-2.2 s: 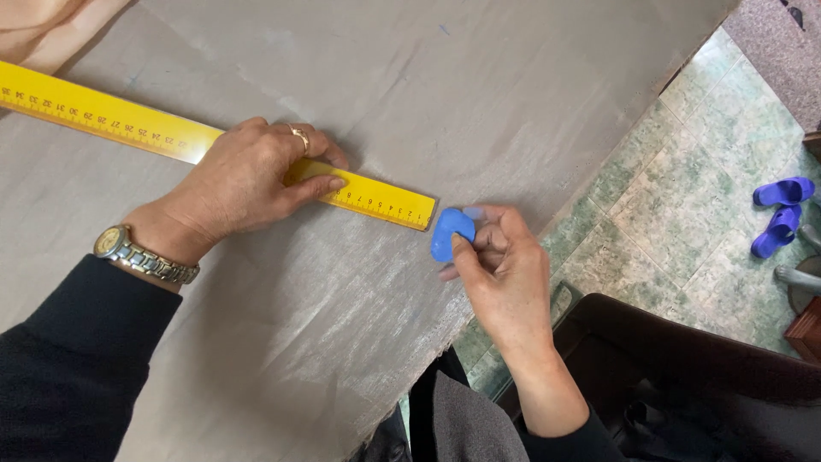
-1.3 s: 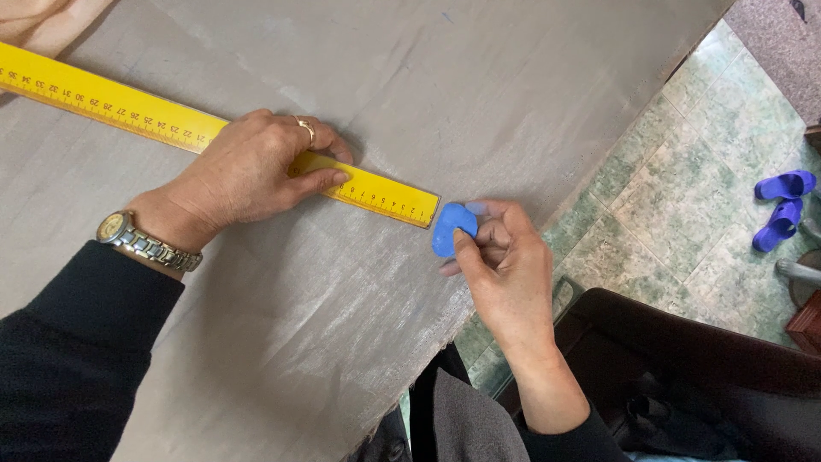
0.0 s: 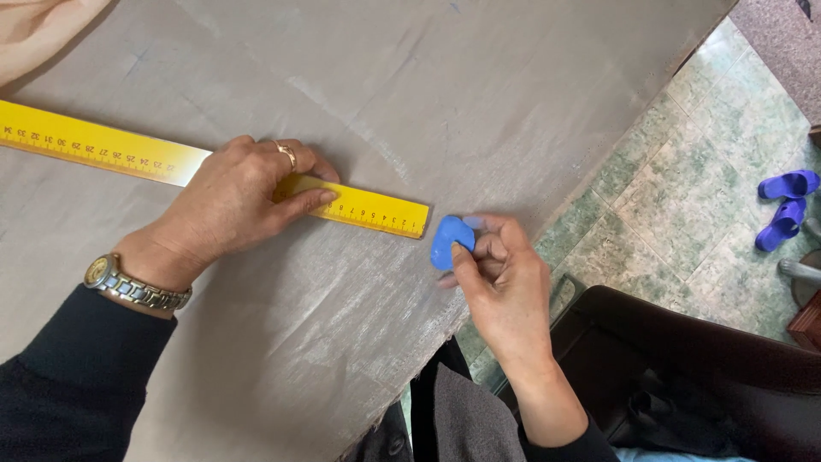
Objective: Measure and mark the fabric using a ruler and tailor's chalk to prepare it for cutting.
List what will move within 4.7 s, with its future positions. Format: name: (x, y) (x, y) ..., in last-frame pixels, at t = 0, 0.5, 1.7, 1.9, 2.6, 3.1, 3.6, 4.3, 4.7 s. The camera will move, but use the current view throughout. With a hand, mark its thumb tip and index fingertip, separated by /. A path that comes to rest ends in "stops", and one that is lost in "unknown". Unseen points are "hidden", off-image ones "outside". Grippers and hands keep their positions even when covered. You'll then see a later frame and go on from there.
long yellow ruler: (128, 153) (128, 157) (140, 163) (131, 160) (142, 164) (120, 186) (122, 273) (129, 279) (124, 282)
blue tailor's chalk: (452, 241) (449, 242) (452, 240) (452, 240) (448, 241) (453, 266) (453, 254) (450, 262) (444, 263)
left hand: (333, 195)/(324, 193) (339, 204)/(331, 199) (342, 204)/(337, 198) (340, 200)/(337, 195) (339, 202)/(335, 200) (336, 208)/(327, 208) (327, 253)/(321, 255) stops
right hand: (454, 248)/(463, 228) (453, 246)/(461, 226) (455, 244)/(463, 229) (457, 243)/(466, 226) (451, 246)/(460, 224) (456, 273)/(460, 253) (455, 262)/(462, 236) (451, 268)/(459, 242) (447, 271)/(450, 246)

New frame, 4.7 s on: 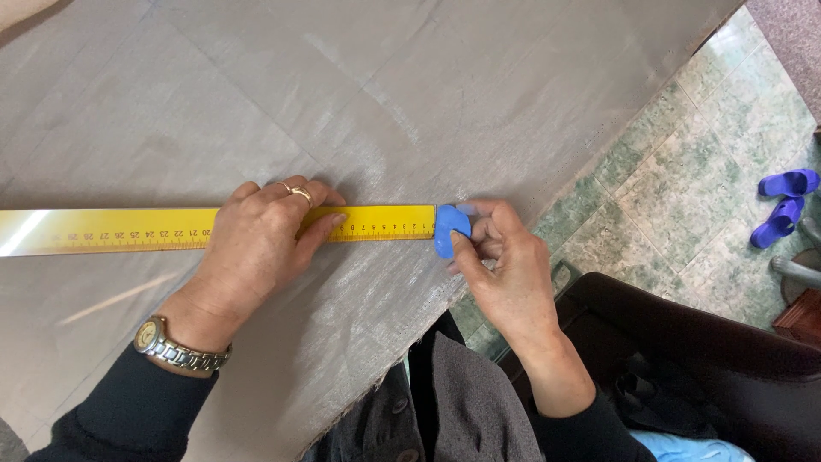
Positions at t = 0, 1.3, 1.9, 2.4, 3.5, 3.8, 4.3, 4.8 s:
long yellow ruler: (136, 230) outside outside (420, 291) (429, 300) stops
blue tailor's chalk: (452, 230) (440, 192) (451, 170) (462, 211) (463, 233) (457, 244) (452, 257) (458, 283)
left hand: (336, 215)/(333, 214) (319, 316)/(314, 262) (403, 326)/(375, 291) (440, 329)/(403, 308) (446, 334)/(410, 309) (445, 336)/(410, 311) (445, 338)/(417, 311) (447, 338)/(419, 310)
right hand: (453, 238)/(458, 213) (455, 201)/(457, 191) (467, 169)/(461, 147) (472, 209)/(460, 183) (472, 231)/(459, 210) (463, 241)/(450, 222) (459, 255)/(445, 233) (464, 288)/(446, 265)

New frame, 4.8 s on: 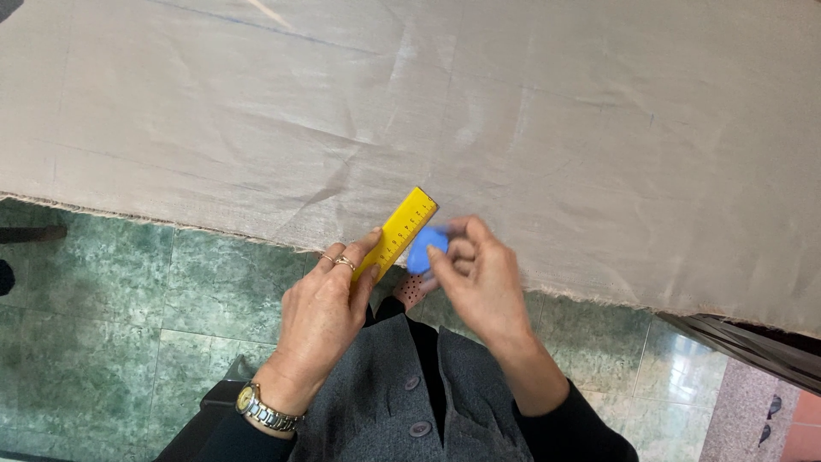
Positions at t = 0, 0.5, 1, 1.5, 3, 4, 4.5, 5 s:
long yellow ruler: (391, 239) (383, 250) (383, 252) (385, 253) (152, 70) (180, 41) stops
blue tailor's chalk: (427, 249) (445, 235) (438, 236) (433, 239) (504, 229) (458, 250) (453, 242) (439, 236)
left hand: (374, 273)/(382, 235) (365, 284)/(363, 245) (368, 286)/(366, 245) (371, 288)/(368, 248) (347, 151)/(371, 149) (352, 164)/(375, 167) stops
right hand: (428, 255)/(434, 230) (447, 237)/(456, 220) (440, 236)/(450, 222) (435, 238)/(443, 224) (506, 242)/(512, 238) (466, 260)/(470, 257) (452, 253)/(462, 248) (443, 244)/(453, 238)

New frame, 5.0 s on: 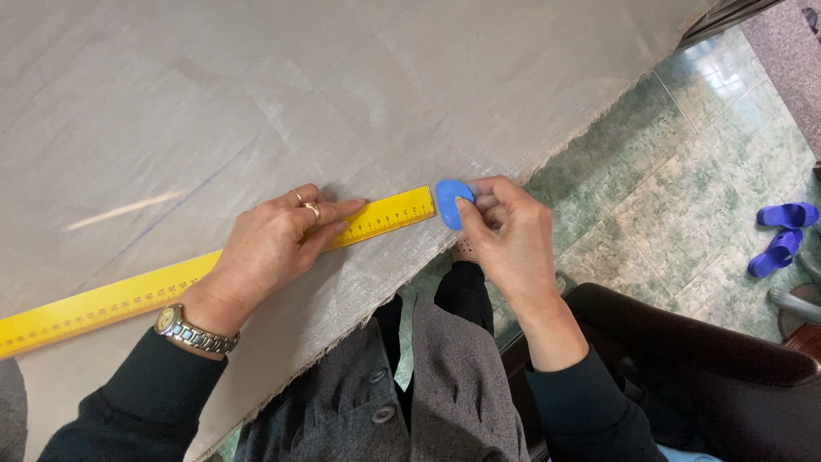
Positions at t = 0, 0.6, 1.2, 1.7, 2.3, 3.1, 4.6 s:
long yellow ruler: (156, 286) (153, 289) (167, 307) (168, 306) (161, 310) (110, 116) outside
blue tailor's chalk: (453, 203) (450, 212) (464, 215) (456, 217) (450, 220) (511, 196) (449, 235)
left hand: (341, 226)/(358, 211) (340, 225)/(359, 215) (339, 240)/(357, 220) (341, 238)/(357, 221) (339, 237)/(358, 222) (349, 141)/(352, 126) (388, 156)/(374, 137)
right hand: (462, 204)/(463, 191) (456, 216)/(451, 206) (470, 216)/(463, 206) (460, 218)/(457, 204) (456, 222)/(454, 211) (528, 210)/(528, 179) (454, 241)/(466, 225)

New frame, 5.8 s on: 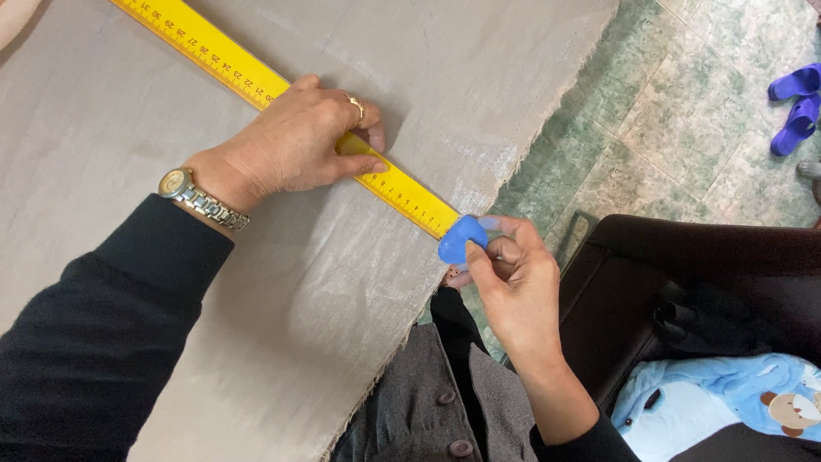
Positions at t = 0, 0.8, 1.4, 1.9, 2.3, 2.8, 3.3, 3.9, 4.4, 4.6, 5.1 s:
long yellow ruler: (221, 56) (208, 54) (131, 105) (12, 425) outside outside outside outside stops
blue tailor's chalk: (462, 240) (448, 255) (452, 285) (402, 404) outside outside outside outside outside outside outside
left hand: (380, 173)/(364, 160) (379, 177)/(362, 159) (351, 197)/(333, 185) (262, 401)/(243, 386) outside outside outside outside stops
right hand: (469, 245)/(475, 226) (455, 256)/(459, 242) (462, 288)/(465, 270) (409, 406)/(413, 380) outside/(375, 440) outside outside outside outside outside outside

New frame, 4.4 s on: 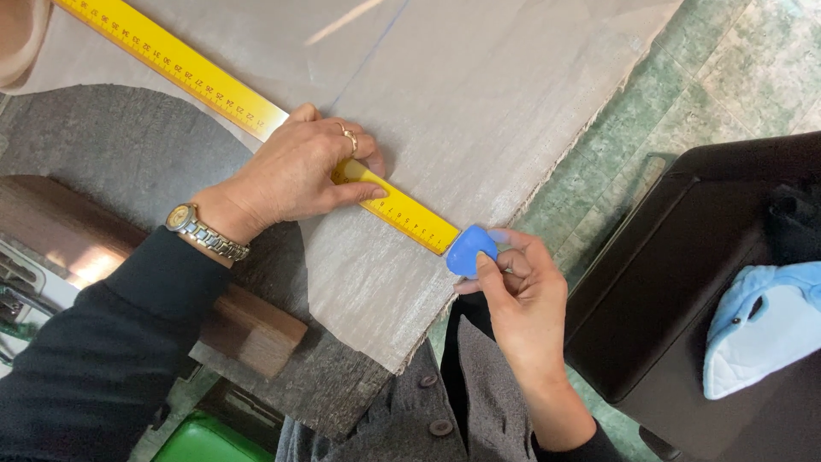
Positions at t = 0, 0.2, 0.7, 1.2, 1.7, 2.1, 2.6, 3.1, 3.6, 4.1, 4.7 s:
long yellow ruler: (228, 96) (226, 97) (230, 97) (236, 94) (234, 95) (234, 94) (237, 95) (237, 94) (237, 95) (235, 92) (273, 37)
blue tailor's chalk: (471, 252) (468, 254) (462, 257) (460, 257) (462, 256) (461, 257) (462, 256) (461, 257) (458, 259) (448, 270) (623, 201)
left hand: (391, 198)/(375, 177) (390, 199)/(373, 179) (387, 199)/(376, 179) (383, 197)/(377, 177) (383, 196)/(376, 180) (385, 196)/(377, 180) (384, 197)/(377, 179) (384, 194)/(379, 179) (382, 193)/(379, 179) (383, 192)/(382, 177) (505, 121)/(504, 102)
right hand: (483, 259)/(488, 232) (478, 263)/(484, 236) (470, 264)/(476, 243) (468, 264)/(475, 241) (470, 264)/(474, 243) (470, 265)/(475, 242) (470, 263)/(477, 242) (467, 264)/(474, 244) (467, 267)/(473, 246) (455, 276)/(459, 254) (647, 220)/(645, 200)

